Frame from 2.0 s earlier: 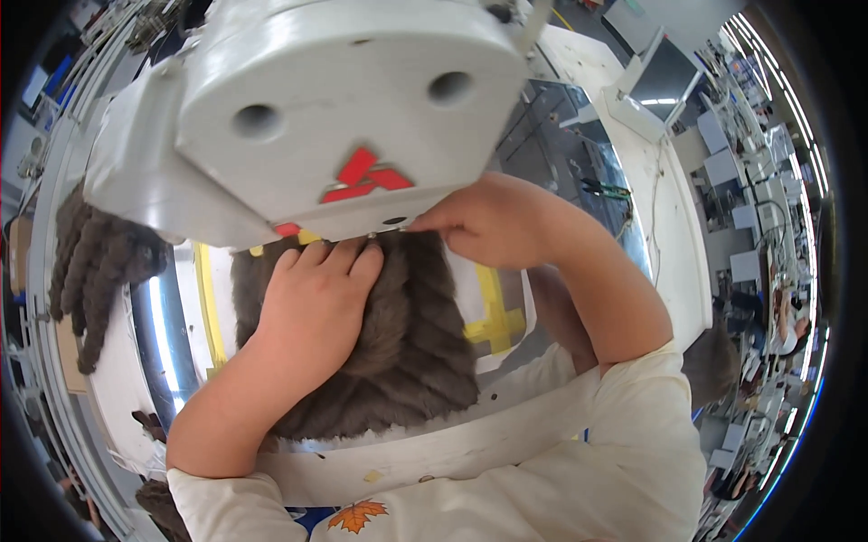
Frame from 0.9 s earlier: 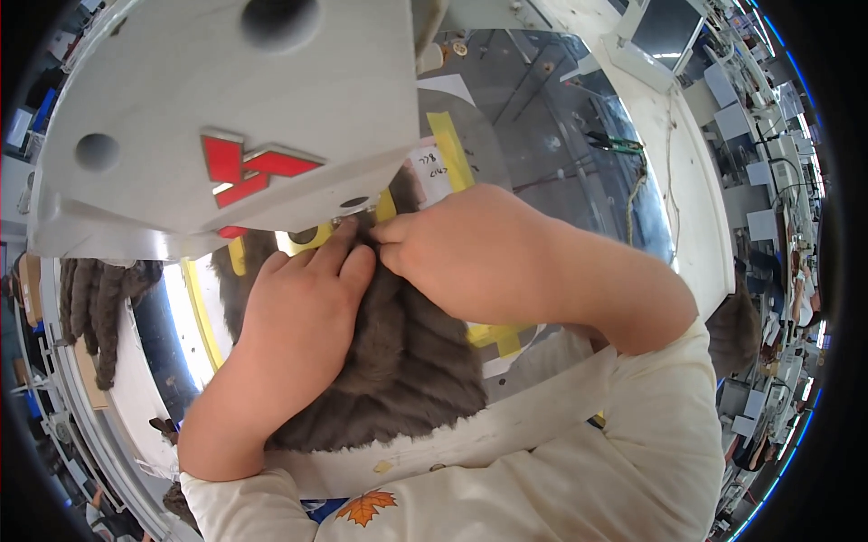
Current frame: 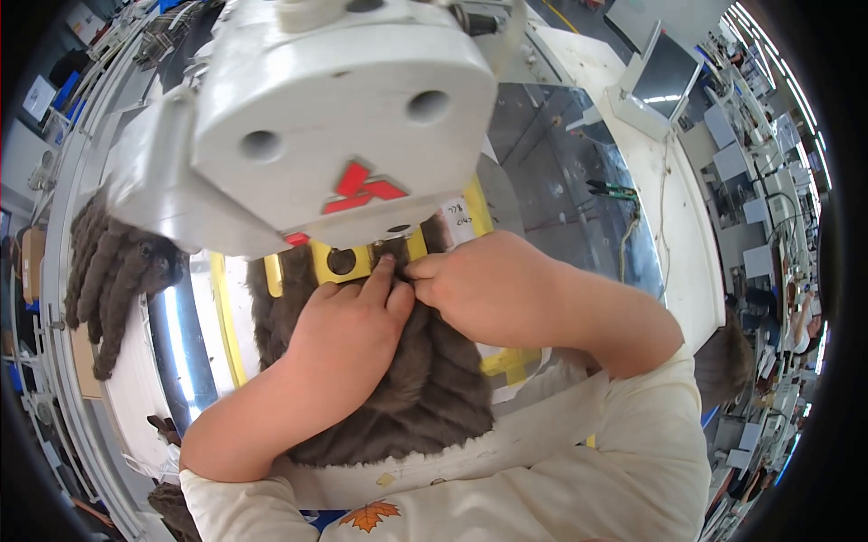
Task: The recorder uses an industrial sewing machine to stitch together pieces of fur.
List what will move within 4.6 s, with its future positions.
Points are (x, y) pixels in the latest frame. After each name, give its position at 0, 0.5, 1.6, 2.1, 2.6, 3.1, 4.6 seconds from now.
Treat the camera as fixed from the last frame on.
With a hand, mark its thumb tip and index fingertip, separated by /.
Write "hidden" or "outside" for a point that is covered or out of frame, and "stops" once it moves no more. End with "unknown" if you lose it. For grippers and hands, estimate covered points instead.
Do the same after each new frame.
brown fur bag panel with fur handle: (400, 363) (419, 358) (478, 359) (744, 363) (712, 417) (656, 400) hidden
left hand: (377, 325)/(388, 295) (402, 333)/(413, 287) (460, 442)/(472, 414) (423, 364)/(420, 328) (415, 340)/(409, 316) (414, 337)/(407, 314) (147, 411)/(132, 395)
right hand: (453, 301)/(445, 298) (472, 293)/(459, 282) (550, 338)/(539, 322) (778, 365)/(775, 337) (741, 418)/(737, 404) (670, 398)/(681, 386) (549, 327)/(548, 322)

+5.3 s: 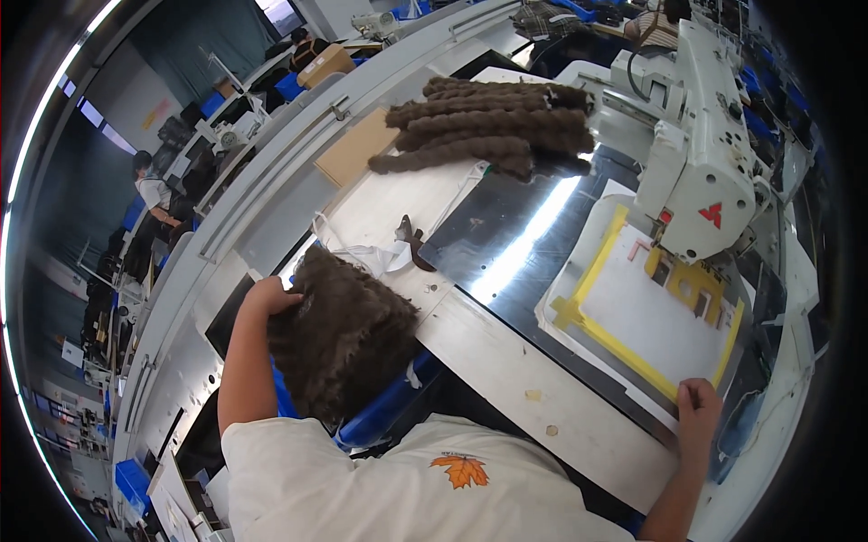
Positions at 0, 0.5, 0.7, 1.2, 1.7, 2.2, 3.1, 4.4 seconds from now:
brown chevron fur panel with black straps: (342, 336) (341, 335) (334, 317) (620, 292) (677, 367) (629, 392) (600, 398) (605, 393)
left hand: (300, 300)/(279, 300) (296, 295)/(275, 280) (298, 252)/(265, 248) (611, 266)/(573, 169) (675, 325)/(667, 267) (650, 324)/(663, 282) (616, 254)/(617, 235) (629, 212)/(626, 212)
right hand: (685, 390)/(684, 389) (682, 390)/(682, 388) (680, 394)/(682, 392) (625, 398)/(658, 339) (716, 416)/(729, 411) (692, 397)/(700, 381) (709, 336)/(713, 352) (665, 403)/(681, 406)

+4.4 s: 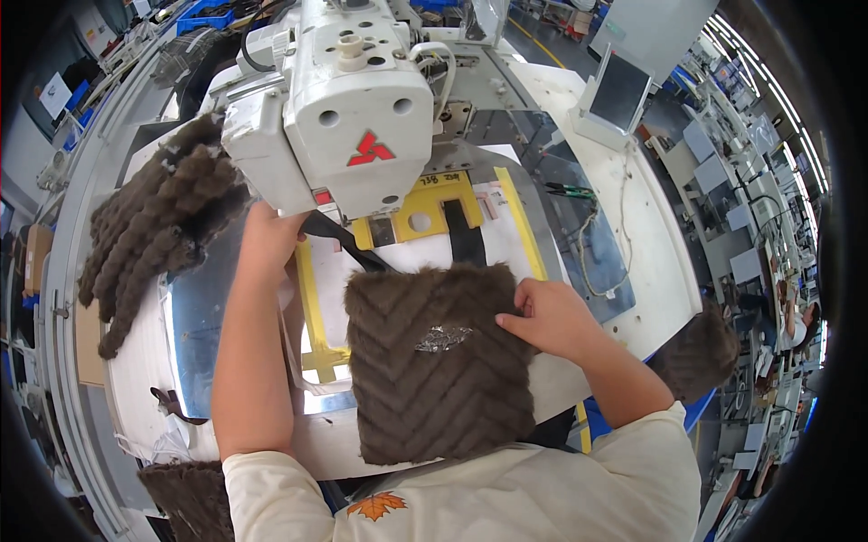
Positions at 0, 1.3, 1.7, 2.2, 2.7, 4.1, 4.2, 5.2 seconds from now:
brown chevron fur panel with black straps: (439, 363) (424, 376) (458, 340) (445, 335) (438, 338) (438, 312) stops
left hand: (308, 201)/(306, 203) (332, 227)/(326, 214) (324, 209)/(316, 212) (366, 289)/(332, 293) (354, 284)/(344, 278) (329, 263)/(331, 256) (327, 264)/(331, 259) (334, 264)/(339, 248)
right hand: (503, 323)/(523, 305) (493, 332)/(500, 309) (517, 287)/(519, 271) (491, 269)/(495, 256) (490, 278)/(490, 260) (485, 236)/(477, 207) (486, 235)/(478, 203) (485, 250)/(481, 221)

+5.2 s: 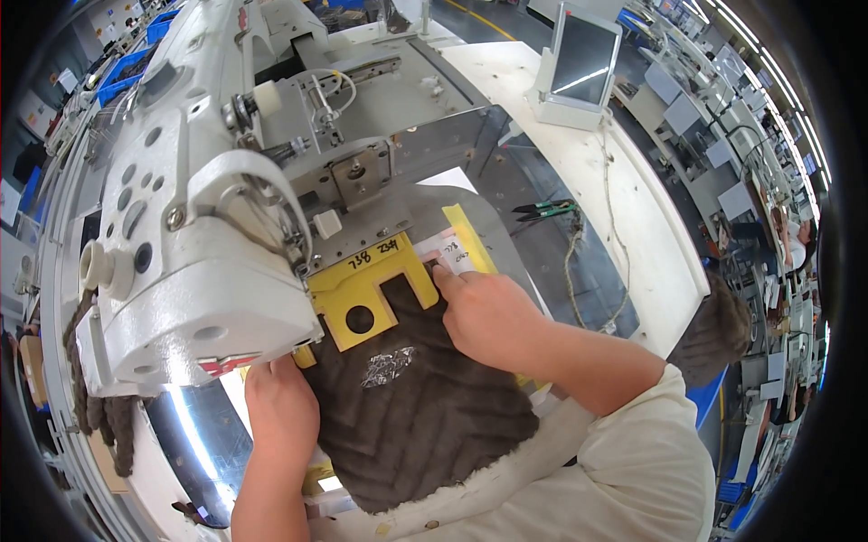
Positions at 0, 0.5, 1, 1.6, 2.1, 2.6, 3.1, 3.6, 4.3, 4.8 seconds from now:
brown chevron fur panel with black straps: (414, 400) (408, 398) (400, 402) (400, 355) (413, 398) (412, 397) (409, 382) (404, 377) (417, 431) (417, 431)
long brown fur strip: hidden hidden hidden hidden hidden hidden (128, 362) (115, 359) (369, 378) (428, 366)
left hand: (287, 368)/(288, 348) (290, 369)/(291, 357) (274, 365)/(273, 347) (268, 333)/(259, 306) (282, 367)/(273, 334) (291, 368)/(284, 345) (152, 338)/(148, 328) (121, 351)/(112, 339) (343, 380)/(339, 365) (360, 396)/(348, 382)
right hand: (453, 311)/(442, 274) (456, 304)/(447, 271) (434, 321)/(446, 317) (394, 287)/(391, 278) (441, 310)/(434, 266) (451, 303)/(440, 269) (454, 282)/(446, 261) (440, 284)/(435, 259) (423, 393)/(424, 363) (441, 400)/(421, 371)

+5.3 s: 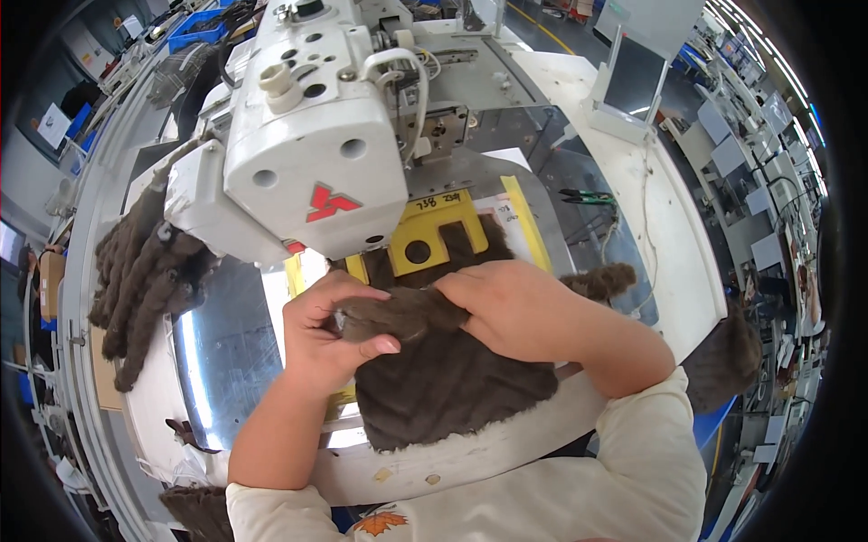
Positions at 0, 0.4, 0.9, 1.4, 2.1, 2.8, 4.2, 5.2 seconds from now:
long brown fur strip: (468, 304) (463, 323) (490, 324) (522, 303) (519, 310) (472, 324) (452, 338) (462, 325)
left hand: (403, 342)/(378, 292) (430, 369)/(417, 323) (398, 348)/(401, 327) (401, 337)/(406, 329) (399, 338)/(396, 325) (389, 335)/(381, 307) (364, 325)/(386, 284) (366, 295)/(374, 279)
right hand: (466, 323)/(454, 300) (451, 346)/(444, 330) (450, 360)/(429, 325) (430, 359)/(430, 342) (426, 352)/(420, 315) (423, 357)/(431, 342) (385, 253)/(381, 223) (396, 239)/(398, 236)

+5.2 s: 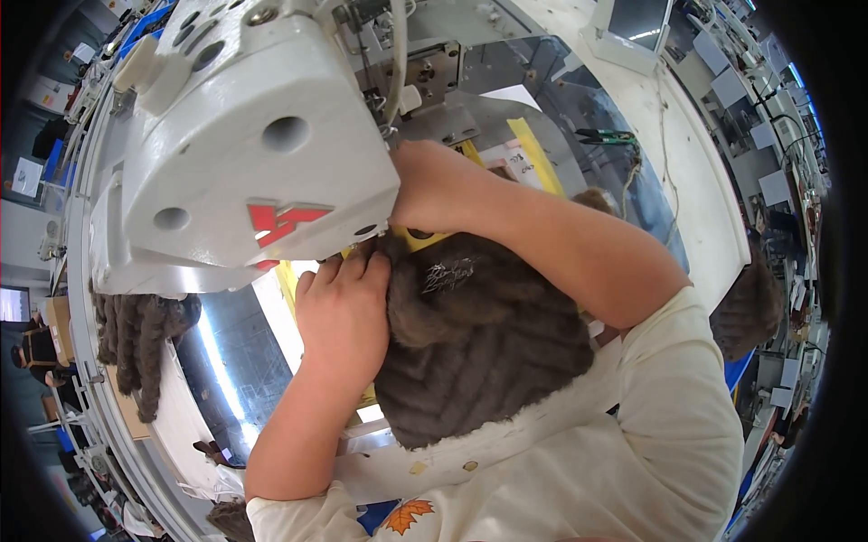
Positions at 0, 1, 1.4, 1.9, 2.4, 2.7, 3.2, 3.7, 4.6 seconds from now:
brown chevron fur panel with black straps: (481, 339) (487, 344) (480, 339) (486, 336) (496, 334) (495, 332) (489, 326) (477, 311) (446, 327)
long brown fur strip: (481, 301) (472, 306) (461, 305) (467, 302) (491, 291) (489, 289) (487, 285) (484, 265) (440, 268)
left hand: (369, 284)/(375, 264) (365, 286)/(369, 259) (366, 282)/(369, 259) (374, 287)/(373, 258) (388, 318)/(395, 260) (395, 322)/(404, 262) (400, 322)/(403, 257) (410, 303)/(393, 238) (396, 300)/(372, 234)
right hand: (393, 210)/(395, 206) (412, 263)/(410, 256) (409, 263)/(409, 257) (413, 256)/(413, 250) (427, 243)/(408, 239) (432, 231)/(409, 229) (430, 223)/(404, 222) (422, 203)/(395, 204) (432, 252)/(399, 243)

